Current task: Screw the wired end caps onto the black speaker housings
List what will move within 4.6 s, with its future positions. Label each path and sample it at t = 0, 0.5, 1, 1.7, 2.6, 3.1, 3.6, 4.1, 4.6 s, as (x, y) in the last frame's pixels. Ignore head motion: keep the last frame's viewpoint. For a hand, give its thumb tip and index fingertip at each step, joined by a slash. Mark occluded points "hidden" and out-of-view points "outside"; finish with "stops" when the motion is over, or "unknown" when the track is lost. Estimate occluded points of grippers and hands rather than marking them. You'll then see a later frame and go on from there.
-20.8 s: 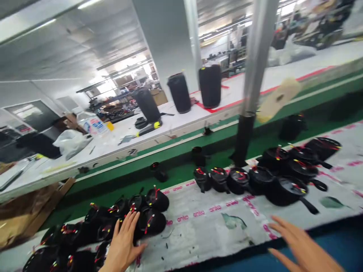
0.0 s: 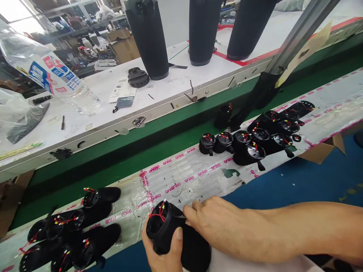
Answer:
black speaker housing with wires: (179, 238) (178, 237) (179, 243) (184, 246) (186, 250) (182, 244) (184, 239) (187, 250) (188, 254)
yellow and black utility knife: (190, 218) (190, 218) (195, 219) (213, 188) (212, 192) (189, 202) (191, 212) (195, 220) (195, 223)
left hand: (173, 223)/(151, 218) (170, 220)/(153, 215) (157, 233)/(164, 215) (171, 230)/(161, 206) (174, 230)/(165, 208) (155, 233)/(174, 213) (169, 234)/(160, 214) (171, 235)/(171, 211) (179, 238)/(173, 214)
right hand: (206, 222)/(197, 229) (205, 217)/(192, 222) (192, 221)/(194, 220) (195, 210)/(193, 215) (185, 222)/(187, 210) (183, 224)/(179, 204) (183, 240)/(184, 208) (193, 223)/(193, 213) (208, 210)/(203, 216)

